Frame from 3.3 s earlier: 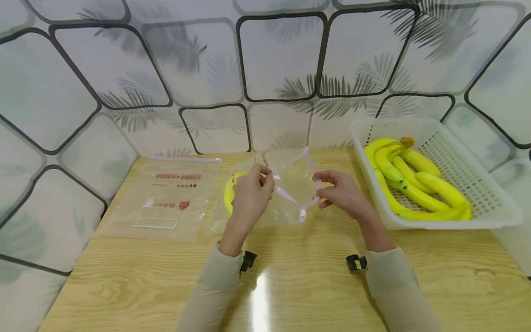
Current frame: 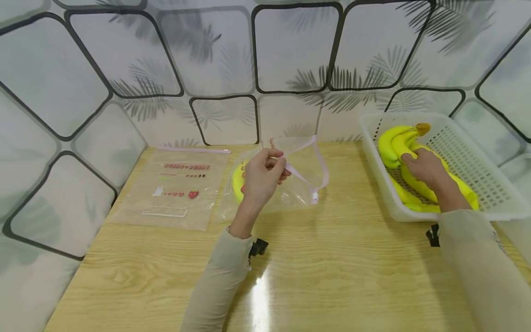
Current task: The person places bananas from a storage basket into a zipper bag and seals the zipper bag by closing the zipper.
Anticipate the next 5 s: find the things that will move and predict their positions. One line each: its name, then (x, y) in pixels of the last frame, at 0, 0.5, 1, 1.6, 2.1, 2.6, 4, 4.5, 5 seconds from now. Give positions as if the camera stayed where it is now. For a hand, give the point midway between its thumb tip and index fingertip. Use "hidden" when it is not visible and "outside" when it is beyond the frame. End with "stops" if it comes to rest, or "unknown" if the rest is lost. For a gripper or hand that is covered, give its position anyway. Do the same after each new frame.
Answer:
bunch of yellow bananas: (400, 148) (410, 124) (386, 124) (367, 137) (355, 170) (338, 182) (331, 184) (323, 180) (317, 178)
right hand: (408, 153) (424, 141) (405, 137) (386, 148) (379, 172) (361, 181) (354, 183) (346, 180) (335, 176)

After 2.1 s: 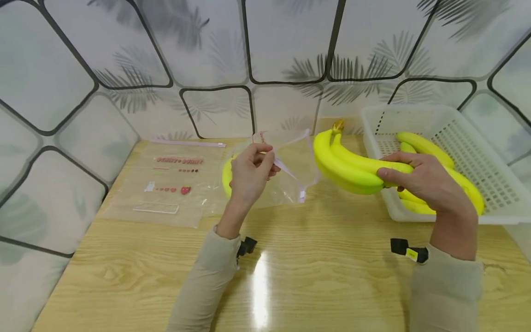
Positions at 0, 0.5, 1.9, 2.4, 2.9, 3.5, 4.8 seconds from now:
bunch of yellow bananas: (353, 169) (334, 181) (326, 183) (318, 179) (312, 177) (306, 176) (298, 179)
right hand: (378, 171) (358, 180) (352, 182) (342, 179) (331, 174) (328, 178) (324, 182)

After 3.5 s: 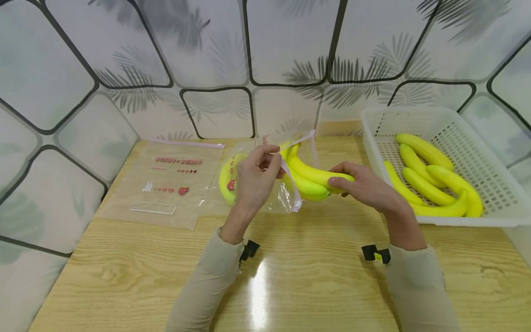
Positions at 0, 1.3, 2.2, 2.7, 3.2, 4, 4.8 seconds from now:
clear zipper bag with pink zip and red print: (262, 178) (263, 177) (264, 177) (266, 178) (267, 176) (267, 177) (256, 154)
bunch of yellow bananas: (305, 177) (298, 180) (291, 183) (288, 187) (283, 187) (274, 189) (256, 169)
left hand: (280, 153) (280, 153) (281, 153) (282, 153) (281, 153) (277, 151) (231, 102)
right hand: (327, 179) (323, 183) (321, 182) (319, 176) (320, 176) (316, 172) (301, 133)

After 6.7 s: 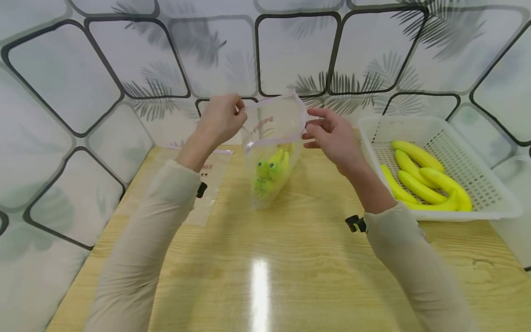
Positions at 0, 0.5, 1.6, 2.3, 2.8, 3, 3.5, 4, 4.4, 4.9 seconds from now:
clear zipper bag with pink zip and red print: (273, 150) (265, 153) (269, 155) (284, 161) (295, 153) (294, 153) (294, 156) (293, 160) (294, 165) (293, 165)
bunch of yellow bananas: (272, 169) (266, 169) (268, 169) (287, 175) (298, 166) (298, 164) (302, 165) (301, 169) (302, 177) (299, 177)
left hand: (242, 112) (239, 113) (246, 114) (248, 121) (246, 130) (243, 131) (247, 142) (245, 144) (246, 143) (237, 148)
right hand: (306, 121) (272, 180) (276, 178) (323, 168) (345, 145) (347, 140) stops

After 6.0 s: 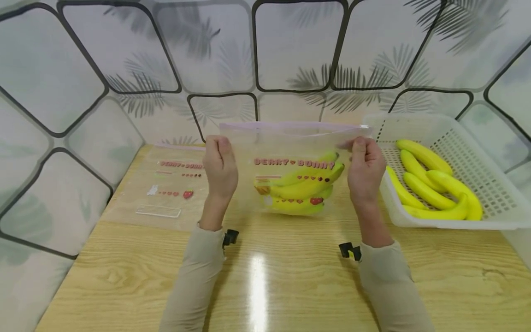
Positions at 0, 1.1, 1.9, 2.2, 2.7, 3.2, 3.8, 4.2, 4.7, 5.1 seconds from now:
clear zipper bag with pink zip and red print: (292, 169) (293, 170) (292, 171) (292, 172) (291, 173) (293, 167) (295, 167) (292, 165) (282, 168) (274, 172)
left hand: (226, 143) (231, 140) (226, 146) (224, 145) (226, 141) (227, 141) (229, 136) (234, 127) (312, 154) (327, 154)
right hand: (352, 141) (358, 144) (353, 144) (354, 143) (354, 144) (360, 142) (364, 137) (362, 138) (353, 146) (336, 157)

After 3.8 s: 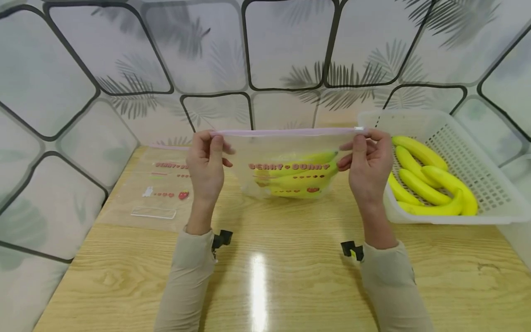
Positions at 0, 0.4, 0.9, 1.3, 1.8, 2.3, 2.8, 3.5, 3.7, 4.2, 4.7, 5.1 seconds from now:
clear zipper bag with pink zip and red print: (288, 166) (285, 164) (275, 168) (267, 172) (267, 172) (265, 173) (267, 175) (274, 173) (277, 174) (290, 173) (294, 173) (295, 173)
bunch of yellow bananas: (296, 178) (296, 173) (298, 175) (286, 183) (286, 184) (284, 184) (286, 184) (295, 183) (297, 184) (301, 183) (302, 188) (303, 188)
left hand: (222, 137) (226, 128) (304, 153) (319, 153) (324, 156) (319, 154) (314, 154) (301, 148) (304, 150) (294, 147) stops
right hand: (357, 134) (355, 136) (345, 144) (328, 156) (328, 156) (329, 156) (331, 155) (334, 146) (327, 148) (326, 153) (317, 154) (318, 155)

